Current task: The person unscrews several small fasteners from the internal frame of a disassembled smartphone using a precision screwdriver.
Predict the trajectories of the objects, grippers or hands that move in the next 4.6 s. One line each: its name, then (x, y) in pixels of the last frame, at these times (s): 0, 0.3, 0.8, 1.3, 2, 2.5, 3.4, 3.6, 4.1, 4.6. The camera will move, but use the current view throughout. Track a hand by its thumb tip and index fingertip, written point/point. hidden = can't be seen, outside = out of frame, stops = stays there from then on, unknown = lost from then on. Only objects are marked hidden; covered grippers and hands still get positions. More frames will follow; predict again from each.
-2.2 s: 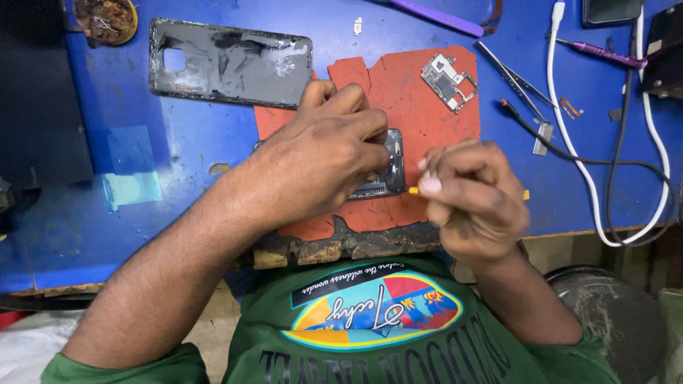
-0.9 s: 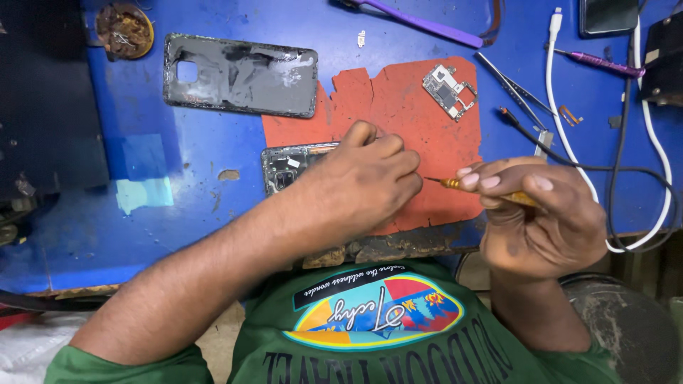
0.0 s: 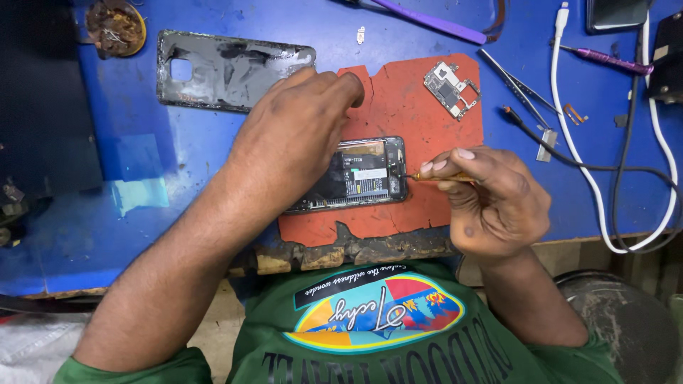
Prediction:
gold precision screwdriver: (452, 177) (440, 178) (432, 177) (424, 176) (428, 175) (429, 178) (423, 164) hidden hidden hidden
left hand: (343, 117)/(349, 101) (339, 117)/(353, 102) (374, 156)/(381, 144) (367, 173)/(374, 164) (371, 172)/(380, 162) (371, 171)/(377, 162) (346, 122)/(347, 111) (350, 121)/(348, 112) (369, 162)/(376, 153) (367, 165)/(379, 153)
right hand: (443, 178)/(460, 154) (434, 167)/(448, 158) (438, 181)/(422, 180) (429, 199)/(428, 167) (428, 168)/(429, 156) (439, 170)/(430, 160) (417, 162)/(434, 144) (423, 167)/(406, 174) (438, 178)/(409, 165) (433, 158)/(413, 150)

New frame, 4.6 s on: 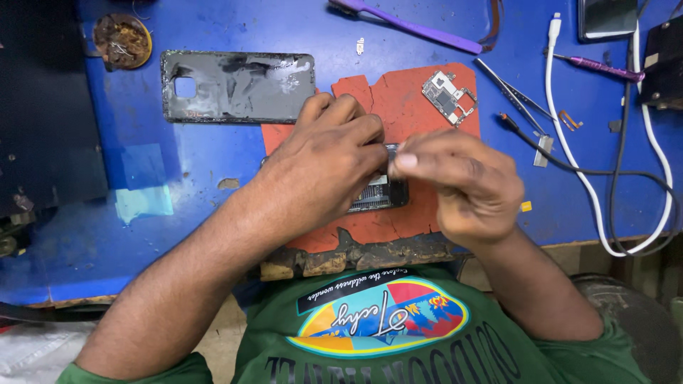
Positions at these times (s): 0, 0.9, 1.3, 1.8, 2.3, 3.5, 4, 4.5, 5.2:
gold precision screwdriver: hidden (409, 174) (434, 173) (451, 168) hidden (423, 168) (425, 174) (483, 166) (517, 157)
left hand: (365, 176)/(376, 164) (374, 179)/(377, 167) (388, 197)/(394, 169) (344, 135)/(338, 119) (349, 112)/(343, 101) (367, 179)/(381, 166) (366, 180)/(384, 166) (391, 180)/(393, 157) (402, 169)/(393, 155)
right hand: (430, 168)/(409, 162) (411, 172)/(410, 158) (436, 171)/(443, 154) (441, 157)/(443, 137) (449, 178)/(424, 175) (421, 183)/(425, 147) (420, 173)/(427, 151) (467, 170)/(511, 133) (514, 159)/(586, 130)

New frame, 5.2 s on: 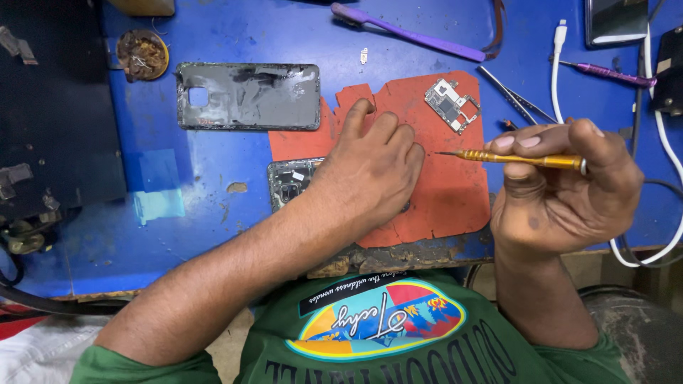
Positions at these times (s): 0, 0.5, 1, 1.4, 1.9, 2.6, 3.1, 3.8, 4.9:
gold precision screwdriver: (516, 159) (461, 156) (432, 160) hidden hidden (425, 151) (457, 153) hidden hidden
left hand: (405, 171)/(397, 157) (337, 125)/(336, 116) (345, 137)/(358, 122) (343, 117)/(360, 108) (381, 164)/(382, 163) (382, 165)/(386, 158) (398, 166)/(396, 153) (361, 146)/(363, 139) (370, 159)/(373, 155)
right hand: (514, 161)/(584, 132) (448, 157)/(474, 126) (414, 166)/(436, 139) (445, 151)/(426, 136) (439, 148)/(428, 125) (428, 153)/(425, 120) (453, 141)/(471, 112) (406, 164)/(397, 158) (438, 154)/(415, 137)

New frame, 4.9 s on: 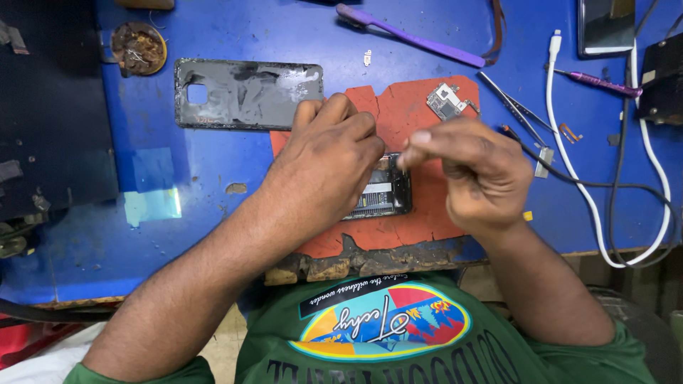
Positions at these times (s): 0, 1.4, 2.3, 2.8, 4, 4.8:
gold precision screwdriver: hidden (487, 156) (506, 161) (509, 168) (429, 217) hidden
opened black smartphone: (341, 188) (341, 188) (341, 188) (339, 193) (409, 188) (410, 193)
left hand: (371, 162)/(373, 157) (390, 171)/(388, 165) (361, 132)/(357, 124) (294, 237)/(277, 167) (367, 230)/(357, 147) (364, 233)/(373, 185)
right hand: (439, 158)/(419, 141) (481, 158)/(527, 123) (493, 160)/(540, 134) (502, 163)/(554, 150) (424, 218)/(436, 205) (412, 216)/(397, 220)

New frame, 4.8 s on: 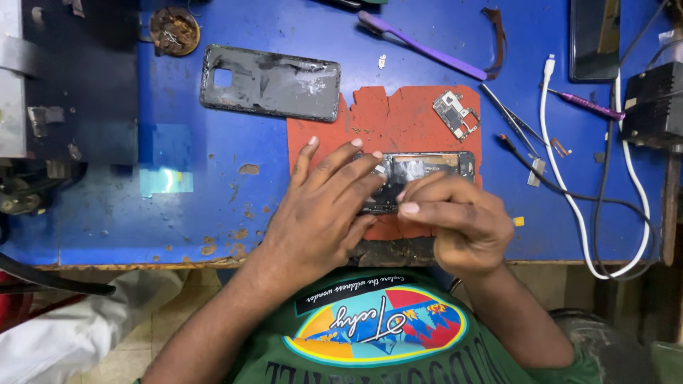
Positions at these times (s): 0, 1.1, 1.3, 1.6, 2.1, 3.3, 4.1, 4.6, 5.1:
gold precision screwdriver: hidden (421, 210) (430, 212) (445, 195) (437, 186) (416, 182) (451, 179) (451, 150) (428, 157)
left hand: (369, 223)/(382, 176) (379, 221)/(385, 198) (383, 223)/(386, 200) (375, 205)/(374, 195) (359, 196)/(364, 187) (390, 120)/(384, 113) (394, 193)/(397, 175) (371, 132)/(360, 120) (376, 138)/(366, 122)
right hand: (417, 204)/(407, 201) (426, 208)/(425, 198) (431, 212)/(442, 194) (440, 193)/(459, 169) (427, 180)/(440, 164) (423, 176)/(414, 163) (448, 173)/(466, 151) (445, 147)/(455, 119) (434, 155)/(436, 132)

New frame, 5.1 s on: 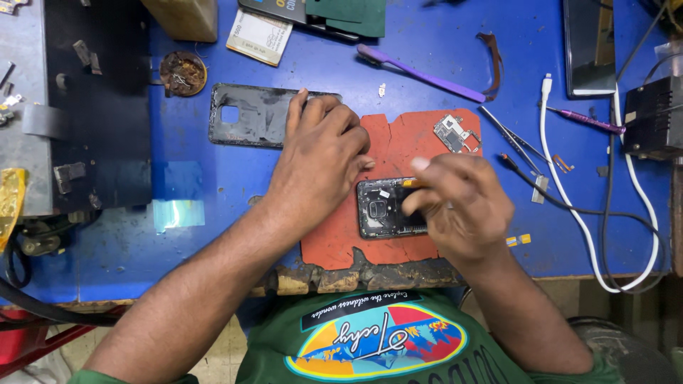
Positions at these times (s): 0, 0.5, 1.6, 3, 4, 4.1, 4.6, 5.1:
gold precision screwdriver: (416, 182) (415, 179) (417, 178) hidden hidden hidden hidden (394, 178)
left hand: (371, 164)/(360, 150) (362, 148)/(360, 138) (376, 188)/(374, 177) (357, 185)/(358, 173) (353, 187)/(358, 176) (353, 189)/(361, 174) (352, 186)/(361, 176) (361, 190)/(361, 175)
right hand: (424, 179)/(421, 161) (422, 177)/(409, 165) (423, 181)/(416, 156) (400, 185)/(380, 184) (396, 178)/(379, 173) (390, 180)/(378, 169) (402, 175)/(381, 162) (407, 175)/(393, 154)

